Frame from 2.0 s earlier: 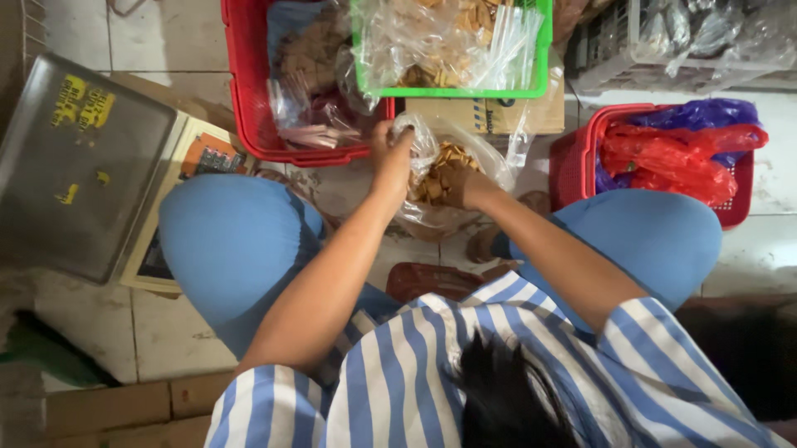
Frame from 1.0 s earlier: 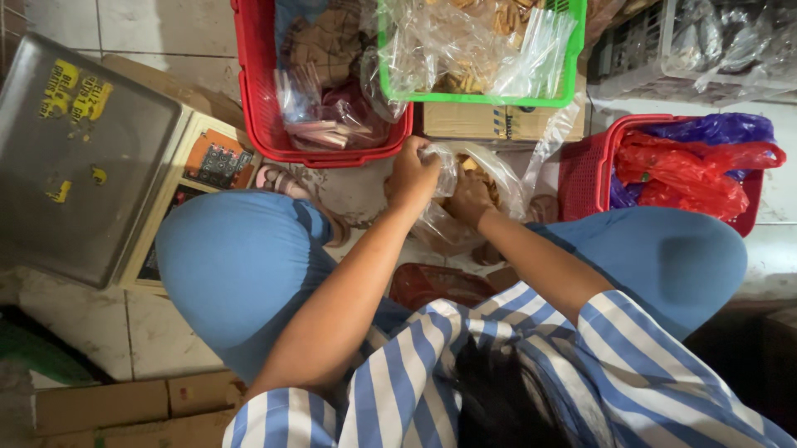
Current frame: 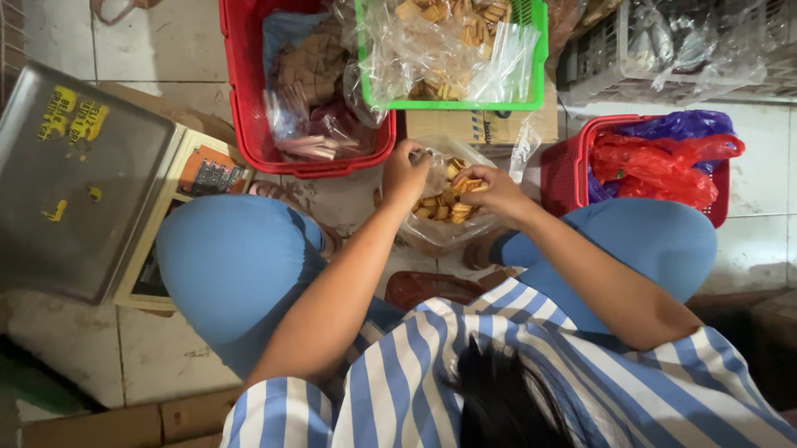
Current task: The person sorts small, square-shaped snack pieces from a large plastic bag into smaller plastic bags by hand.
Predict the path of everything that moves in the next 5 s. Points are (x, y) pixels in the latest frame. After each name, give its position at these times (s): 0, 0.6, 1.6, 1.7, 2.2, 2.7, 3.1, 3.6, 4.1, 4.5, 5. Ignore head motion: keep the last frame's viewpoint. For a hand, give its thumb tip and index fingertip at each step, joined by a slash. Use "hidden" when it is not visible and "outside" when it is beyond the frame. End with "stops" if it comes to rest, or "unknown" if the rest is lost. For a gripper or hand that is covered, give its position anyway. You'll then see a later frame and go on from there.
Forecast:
small clear plastic bag: (432, 173) (434, 180) (427, 163) (427, 163) (428, 168) (433, 169) (450, 180) (446, 184) (440, 175) stops
handful of square snack pieces: (464, 184) (448, 178) hidden hidden hidden hidden hidden hidden hidden hidden hidden
left hand: (430, 156)/(423, 150) (432, 161)/(429, 156) (420, 137)/(414, 139) (419, 136)/(413, 138) (420, 139)/(414, 138) (424, 140)/(418, 140) (452, 161)/(453, 157) (438, 163)/(439, 159) (431, 154)/(418, 151) (426, 156)/(416, 153) (431, 160)/(421, 159)
right hand: (463, 201)/(460, 185) (456, 162)/(444, 160) (423, 216)/(431, 208) (412, 211)/(424, 209) (417, 222)/(424, 216) (444, 210)/(442, 193) (462, 190)/(456, 173) (459, 170)/(450, 169) (454, 214)/(455, 193) (445, 228)/(444, 215) (442, 229)/(439, 213)

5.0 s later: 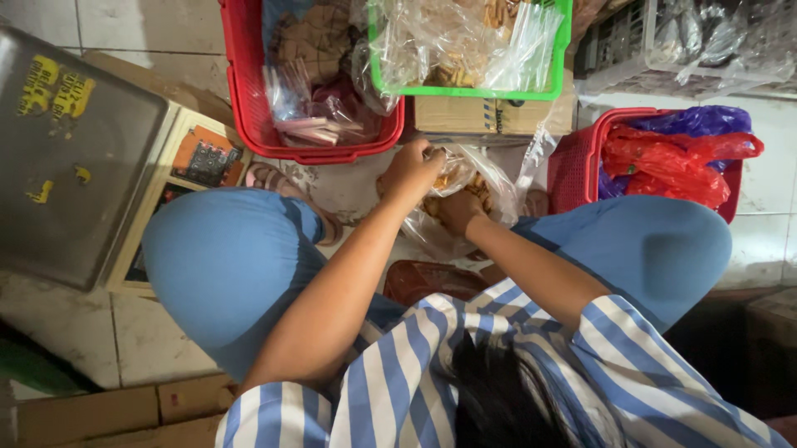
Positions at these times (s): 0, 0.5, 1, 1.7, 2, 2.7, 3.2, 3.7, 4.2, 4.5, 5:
small clear plastic bag: (451, 172) (453, 173) (459, 177) (457, 172) (444, 168) (442, 179) (442, 180) (449, 181) (470, 179) (471, 196) (456, 186)
left hand: (442, 155)/(432, 152) (446, 150)/(440, 147) (457, 156)/(459, 155) (449, 150)/(447, 152) (434, 137)/(440, 151) (434, 149)/(435, 160) (439, 149)/(438, 157) (454, 159)/(452, 157) (471, 157)/(468, 160) (486, 184)/(479, 179) (477, 166)/(478, 168)
right hand: (447, 222)/(444, 206) (464, 204)/(460, 187) (471, 191)/(467, 167) (478, 185)/(467, 171) (462, 221)/(457, 198) (438, 220)/(450, 199) (450, 200)/(461, 177) (451, 216)/(454, 197) (497, 195)/(489, 178) (484, 186)/(475, 180) (481, 170)/(476, 166)

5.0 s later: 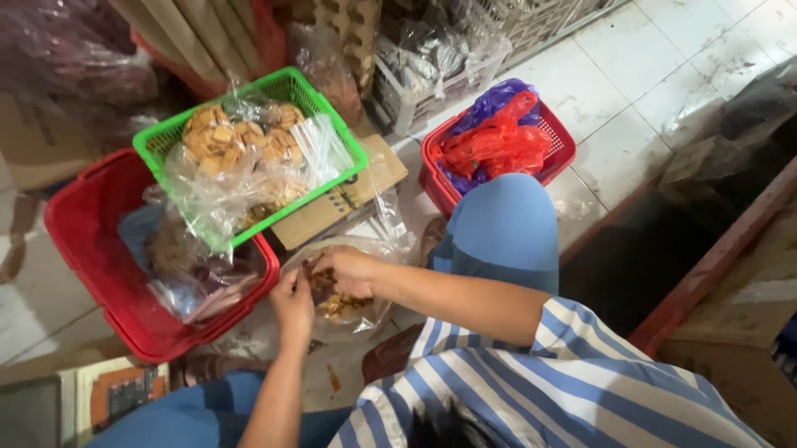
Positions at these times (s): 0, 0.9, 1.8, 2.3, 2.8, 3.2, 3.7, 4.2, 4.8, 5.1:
small clear plastic bag: (319, 285) (308, 292) (296, 292) (311, 236) (241, 141) (247, 165) stops
left hand: (305, 268)/(312, 267) (270, 275)/(282, 270) (279, 280)/(289, 272) (282, 278)/(273, 260) (270, 276)/(258, 273) (293, 304)/(262, 297) (293, 291)/(290, 290) (286, 302)/(290, 311) (325, 307)/(288, 282) (292, 300)/(287, 294)
right hand: (315, 267)/(310, 266) (324, 269)/(319, 264) (304, 258)/(287, 227) (323, 202)/(313, 202) (228, 167)/(211, 155) (328, 286)/(317, 241) (353, 261)/(345, 265) (345, 254)/(345, 256) (345, 246)/(348, 241) (336, 282)/(324, 261)

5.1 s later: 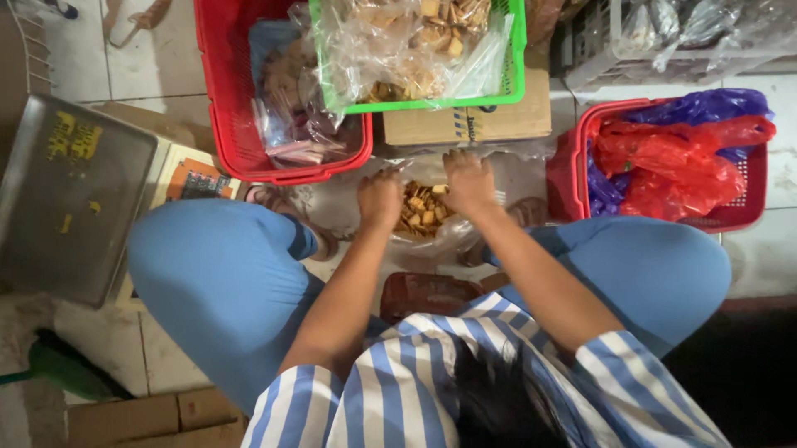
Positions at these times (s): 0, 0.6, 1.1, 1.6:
large clear bag of square snacks: (423, 209) (413, 187) (416, 188) (414, 195)
left hand: (399, 184)/(396, 175) (393, 150)/(377, 148) (378, 133)/(372, 135) (413, 224)/(412, 202)
right hand: (447, 191)/(449, 165) (438, 173)/(433, 159) (442, 232)/(446, 227) (444, 196)/(454, 164)

